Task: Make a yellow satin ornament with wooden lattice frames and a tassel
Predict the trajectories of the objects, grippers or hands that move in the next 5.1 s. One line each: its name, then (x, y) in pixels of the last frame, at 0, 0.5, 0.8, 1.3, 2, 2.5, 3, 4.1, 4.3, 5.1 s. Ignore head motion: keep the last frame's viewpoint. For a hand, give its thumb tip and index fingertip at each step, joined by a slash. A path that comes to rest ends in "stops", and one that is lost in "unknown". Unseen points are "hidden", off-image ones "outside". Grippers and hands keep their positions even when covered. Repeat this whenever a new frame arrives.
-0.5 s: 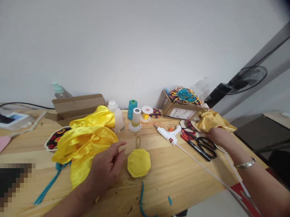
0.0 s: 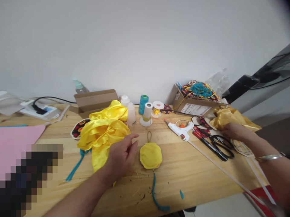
yellow satin cloth: (105, 131) (105, 131) (105, 131) (105, 131) (105, 131) (105, 131) (105, 131) (104, 122) (111, 118) (102, 121)
wooden ring: hidden hidden hidden (239, 111) (152, 149) (151, 160) (158, 164) (160, 161) (161, 161) (173, 146)
left hand: (136, 142)/(139, 136) (136, 142)/(138, 137) (136, 142)/(138, 136) (137, 138)/(139, 137) (146, 144)/(143, 148) (146, 146)/(145, 145) (147, 153)/(148, 162) (85, 98)/(84, 92) (113, 117)/(111, 112) (119, 129)/(117, 135)
right hand: (220, 133)/(221, 132) (217, 127)/(218, 126) (232, 126)/(233, 132) (255, 110)/(249, 117) (167, 140)/(162, 137) (155, 148)/(153, 149) (160, 149)/(161, 152) (163, 147)/(164, 147) (164, 146)/(165, 147) (176, 134)/(174, 134)

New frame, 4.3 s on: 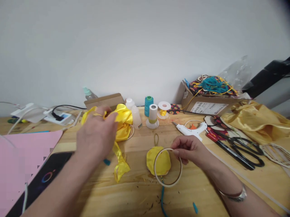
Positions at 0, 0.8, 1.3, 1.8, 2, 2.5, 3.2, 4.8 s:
yellow satin cloth: (116, 122) (106, 126) stops
wooden ring: (168, 168) (181, 152) (171, 160) (166, 145) (164, 145) (161, 148) (134, 141) (134, 141)
wooden ring: (127, 131) (126, 128) (130, 131) (162, 146) (161, 146) (160, 148) (134, 142) (133, 142)
black scissors: (242, 148) (242, 148) (242, 148) (242, 148) (242, 148) (242, 148) (242, 148) (247, 162)
left hand: (118, 121)/(116, 116) (125, 132)/(124, 138) (121, 134)/(118, 137) (153, 148)/(152, 153) (153, 147)/(152, 153) (156, 151)/(152, 155) (127, 140)/(125, 143) (127, 141)/(124, 138)
right hand: (171, 151)/(173, 152) (185, 138)/(183, 138) (174, 145)/(174, 145) (173, 136)/(171, 136) (171, 136)/(168, 136) (168, 140)/(169, 141) (227, 123)/(226, 125) (235, 153)/(238, 157)

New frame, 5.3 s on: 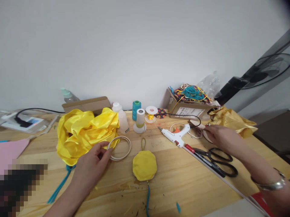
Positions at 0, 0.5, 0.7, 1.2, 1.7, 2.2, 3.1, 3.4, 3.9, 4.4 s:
yellow satin ornament with teal tassel: (145, 166) (145, 166) (145, 166) (145, 166) (145, 166) (145, 166) (145, 167) (146, 167) (149, 169) (148, 171)
wooden frame with red patterned fabric: (208, 134) (216, 135) (218, 136) stops
wooden lattice frame: hidden (195, 137) (193, 138) (195, 136) (211, 135) (205, 136) stops
left hand: (113, 148)/(109, 146) (113, 148)/(109, 146) (114, 149)/(109, 144) (131, 167)/(128, 150) (135, 172)/(131, 150) (140, 188)/(136, 148) (141, 180)/(140, 143) (142, 180)/(140, 144) (142, 183)/(141, 147) (144, 167)/(146, 159)
right hand: (207, 132)/(203, 132) (216, 128)/(213, 130) (193, 143)/(191, 143) (197, 141)/(192, 139) (216, 134)/(215, 136) (171, 169)/(166, 148) (156, 182)/(152, 150) (155, 162)/(154, 148) (153, 155)/(155, 160) (153, 158)/(153, 162)

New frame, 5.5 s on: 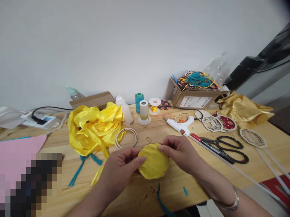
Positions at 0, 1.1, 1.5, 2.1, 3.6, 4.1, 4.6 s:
yellow satin ornament with teal tassel: (153, 161) (147, 155) (149, 156) (156, 166) (153, 160) stops
left hand: (149, 157)/(147, 158) (142, 149)/(142, 150) (141, 156)/(142, 154) (123, 187)/(145, 176) (144, 155)/(142, 159) (144, 155)/(141, 158) (149, 165)/(150, 166)
right hand: (158, 147)/(162, 152) (163, 138)/(158, 154) (158, 153)/(159, 146) (175, 156)/(171, 163) (162, 153)/(160, 145) (161, 152)/(161, 141) (162, 166)/(153, 156)

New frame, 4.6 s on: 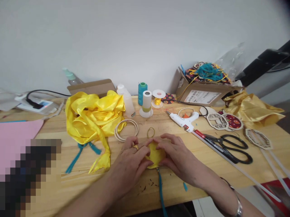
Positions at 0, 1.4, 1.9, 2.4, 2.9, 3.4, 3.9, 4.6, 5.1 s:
left hand: (149, 158)/(150, 159) (142, 154)/(143, 151) (143, 169)/(149, 170) (140, 168)/(148, 168) (144, 172)/(150, 165) (142, 170)/(148, 164) (141, 171)/(146, 163) (141, 170)/(142, 153) (143, 162)/(141, 141)
right hand: (162, 159)/(154, 149) (175, 159)/(168, 145) (169, 195)/(158, 167) (171, 192)/(158, 167) unknown

